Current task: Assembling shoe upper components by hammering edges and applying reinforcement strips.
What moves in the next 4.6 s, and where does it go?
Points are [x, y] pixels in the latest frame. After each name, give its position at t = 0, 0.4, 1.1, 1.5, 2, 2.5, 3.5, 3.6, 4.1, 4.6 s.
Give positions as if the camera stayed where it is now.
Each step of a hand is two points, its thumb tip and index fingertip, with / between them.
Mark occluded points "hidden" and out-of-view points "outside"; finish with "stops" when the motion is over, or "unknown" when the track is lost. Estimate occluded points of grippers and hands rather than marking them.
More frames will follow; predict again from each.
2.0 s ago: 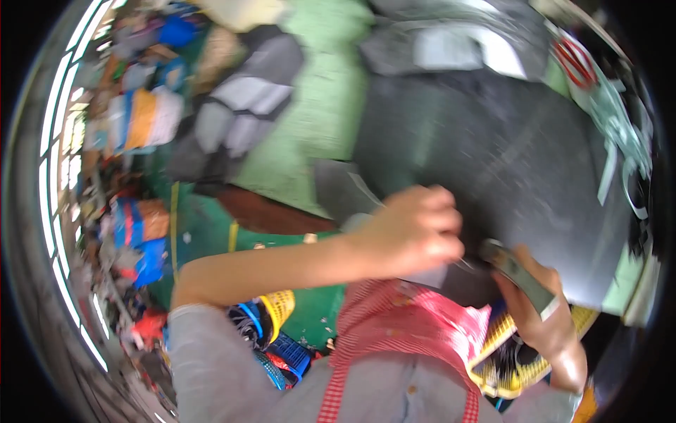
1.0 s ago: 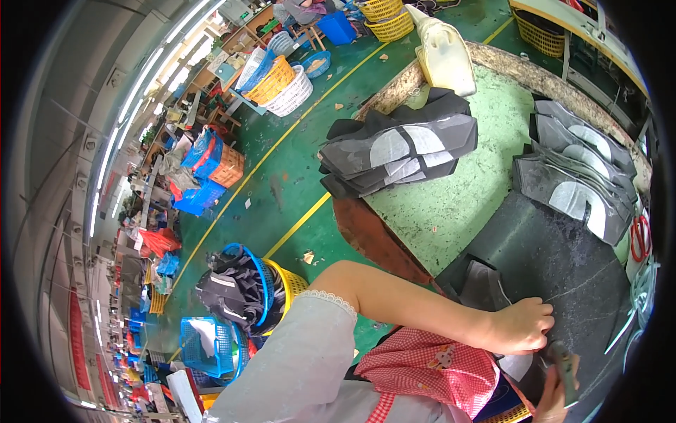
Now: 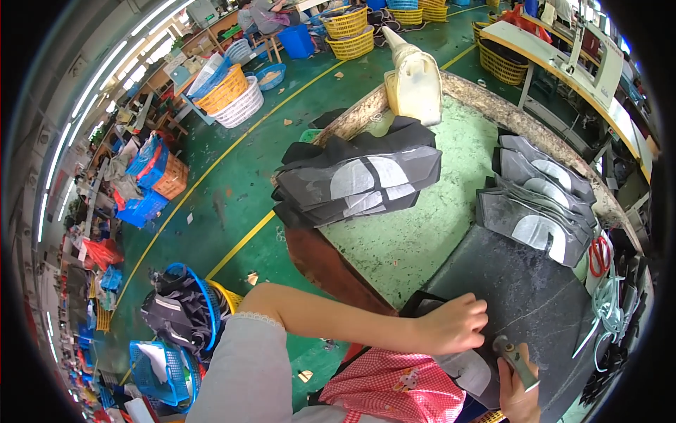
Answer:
metal hammer with wooden handle: [518, 365] [490, 367] [522, 368] [500, 386] [497, 377] [498, 373] [574, 223] [557, 224] [561, 306] [555, 296]
black shoe upper piece with gray patch: [456, 362] [451, 357] [484, 372] [514, 376] [512, 376] [511, 374] [374, 149] [368, 158] stops
black shoe upper piece with gray patch: [537, 231] [537, 231] [537, 231] [537, 231] [537, 231] [537, 231] [534, 234] [525, 238] [506, 294] [505, 292]
stack of black shoe upper pieces: [547, 184] [547, 184] [547, 184] [547, 184] [547, 184] [547, 184] [547, 185] [547, 188] [554, 245] [540, 255]
left hand: [468, 346]/[465, 340] [455, 336]/[454, 328] [474, 347]/[473, 343] [469, 354]/[482, 351] [457, 344]/[470, 343] [451, 343]/[459, 338] [320, 171]/[340, 146] [336, 179]/[354, 163] [503, 315]/[528, 297] [522, 319]/[535, 295]
right hand: [497, 365]/[497, 355] [477, 366]/[483, 362] [506, 366]/[515, 360] [491, 386]/[501, 369] [487, 372]/[494, 363] [483, 369]/[489, 363] [566, 236]/[576, 223] [551, 235]/[560, 221] [546, 314]/[546, 304] [547, 304]/[557, 290]

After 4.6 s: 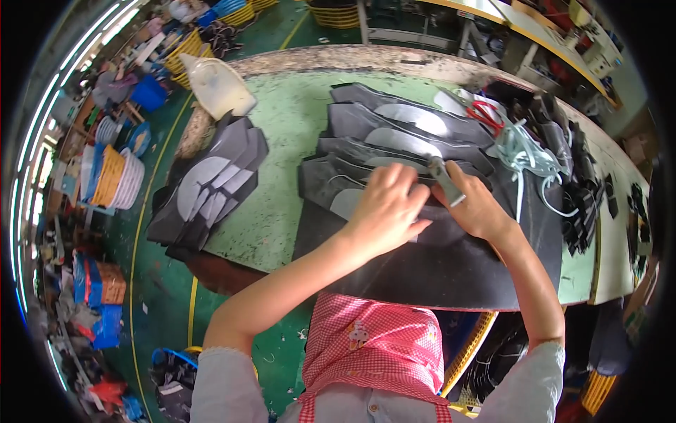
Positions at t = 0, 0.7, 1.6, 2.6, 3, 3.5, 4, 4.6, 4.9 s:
metal hammer with wooden handle: [446, 182] [480, 251] [475, 304] [444, 308] [430, 305] [493, 293] [474, 285] [431, 300] [409, 303]
black shoe upper piece with gray patch: [375, 209] [347, 296] [362, 293] [355, 295] [354, 298] [405, 295] [400, 295] [391, 300] [386, 298]
left hand: [423, 222]/[417, 194] [387, 291]/[389, 281] [407, 287]/[420, 280] [380, 291]/[388, 283] [371, 290]/[372, 283] [408, 288]/[417, 276] [395, 288]/[404, 273] [371, 281]/[378, 275] [354, 277]/[361, 268]
right hand: [441, 194]/[445, 175] [451, 249]/[462, 241] [453, 303]/[453, 288] [427, 312]/[431, 285] [415, 304]/[420, 290] [467, 297]/[472, 285] [450, 288]/[453, 277] [414, 296]/[412, 286] [403, 302]/[405, 280]

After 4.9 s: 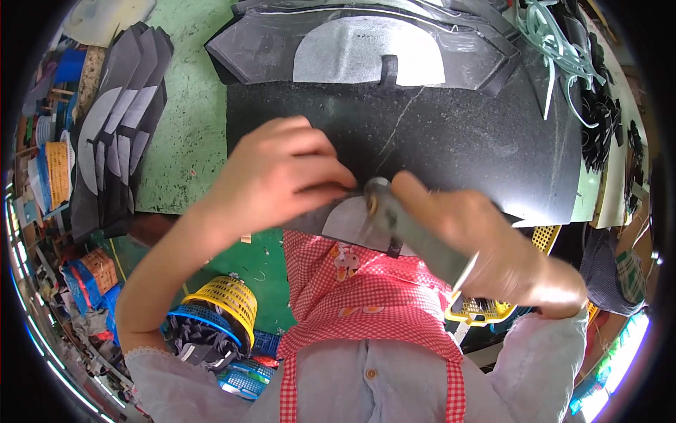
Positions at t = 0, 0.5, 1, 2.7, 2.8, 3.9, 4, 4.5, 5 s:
metal hammer with wooden handle: [417, 233] [375, 214] [499, 220] [515, 95] [518, 87] outside [473, 1] [493, 247] [518, 231]
black shoe upper piece with gray patch: [380, 222] [377, 212] [455, 210] [451, 211] [446, 214] [97, 136] stops
black shoe upper piece with gray patch: [370, 51] [370, 51] [370, 51] [370, 51] [370, 51] [455, 335] [397, 244] [347, 206] [352, 207]
left hand: [327, 196]/[336, 182] [291, 189]/[298, 181] [382, 190]/[400, 180] [455, 226]/[495, 203] [429, 217]/[476, 192] [454, 300]/[451, 277] [371, 219]/[360, 201] [432, 194]/[449, 172] [424, 193]/[438, 187]
right hand: [408, 230]/[408, 198] [368, 210]/[360, 187] [467, 226]/[470, 207] [471, 117]/[466, 92] [480, 100]/[477, 80] outside [430, 11]/[446, 8] [469, 250]/[468, 219] [485, 224]/[493, 211]

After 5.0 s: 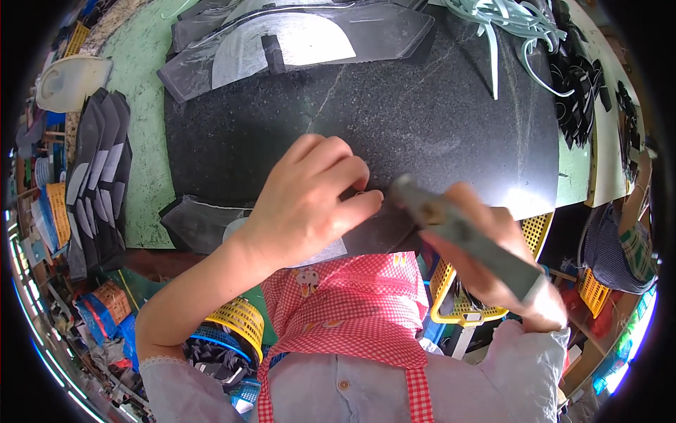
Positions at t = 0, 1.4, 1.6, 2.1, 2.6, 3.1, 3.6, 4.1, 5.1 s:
metal hammer with wooden handle: [467, 239] [402, 221] [383, 248] [461, 208] [441, 240] [412, 241] [367, 250] [320, 253] [414, 214]
black shoe upper piece with gray patch: [285, 231] [280, 234] [284, 234] [326, 227] [347, 225] [342, 231] [333, 241] [328, 241] [417, 205]
left hand: [358, 207]/[368, 200] [303, 216]/[304, 203] [296, 220]/[297, 205] [353, 204]/[351, 198] [344, 216]/[354, 200] [309, 215]/[316, 201] [283, 223]/[287, 211] [255, 229]/[253, 219] [307, 220]/[314, 211]
right hand: [423, 235]/[432, 219] [379, 238]/[370, 201] [366, 249]/[363, 212] [421, 210]/[428, 186] [417, 229]/[426, 207] [393, 236]/[392, 205] [352, 252]/[349, 213] [311, 242]/[309, 223] [383, 231]/[379, 201]

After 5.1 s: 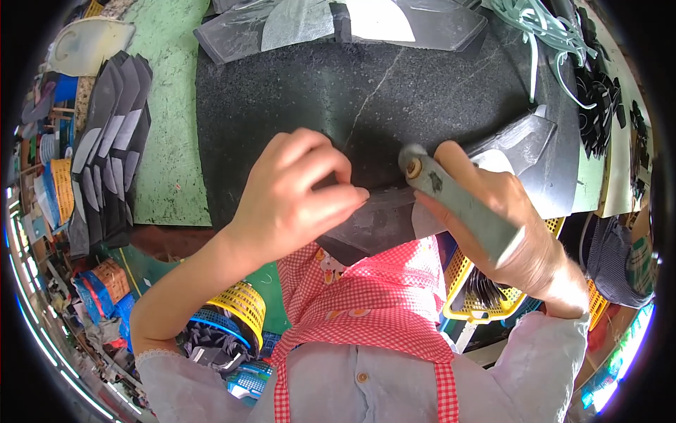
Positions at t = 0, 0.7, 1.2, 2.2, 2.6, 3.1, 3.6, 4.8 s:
metal hammer with wooden handle: [461, 203] [448, 210] [431, 218] outside outside outside [479, 230] [462, 212]
black shoe upper piece with gray patch: [454, 196] [446, 194] [447, 193] [65, 158] [82, 149] stops
black shoe upper piece with gray patch: [338, 21] [338, 21] [338, 21] [338, 21] [307, 29] [409, 259] [316, 200] [309, 218]
stack of black shoe upper pieces: hidden hidden hidden outside outside [317, 1] outside outside
left hand: [345, 202]/[356, 193] [336, 209]/[339, 204] [335, 214]/[339, 208] [63, 218]/[54, 199] [280, 42]/outside [420, 280]/[398, 249] [380, 180]/[395, 143] [373, 193]/[381, 184]
right hand: [428, 218]/[427, 187] [408, 212]/[413, 200] [401, 232]/[400, 198] outside [318, 10]/outside outside [453, 242]/[463, 212] [432, 226]/[440, 191]

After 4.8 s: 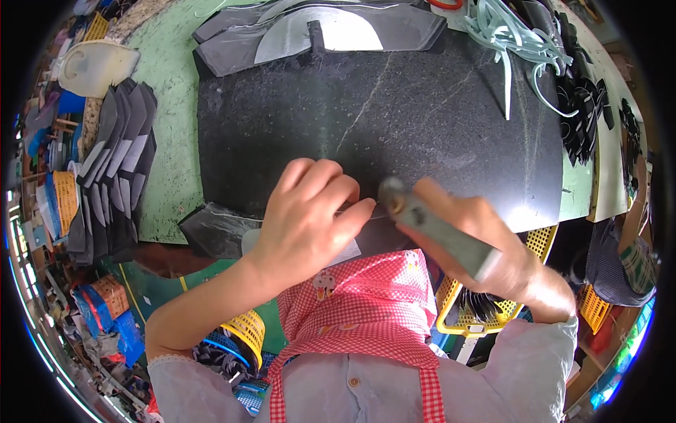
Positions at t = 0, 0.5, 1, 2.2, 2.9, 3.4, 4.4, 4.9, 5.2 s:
metal hammer with wooden handle: [438, 228] [423, 232] [461, 204] [440, 217] [380, 241] [334, 249] [489, 235] [499, 231] [445, 249]
black shoe upper piece with gray patch: [301, 238] [301, 240] [319, 233] [352, 239] [342, 255] [339, 252] [435, 222] [439, 221] [445, 221]
left hand: [358, 215]/[363, 206] [336, 223]/[339, 215] [353, 209]/[352, 205] [336, 226]/[343, 217] [296, 238]/[302, 228] [264, 235]/[265, 229] [357, 221]/[387, 192] [382, 222]/[399, 211] [375, 223]/[390, 209]
right hand: [411, 243]/[417, 210] [396, 249]/[397, 213] [422, 209]/[427, 192] [410, 236]/[413, 206] [365, 253]/[360, 223] [328, 253]/[327, 235] [448, 237]/[451, 222] [455, 229]/[454, 214] [435, 233]/[440, 216]

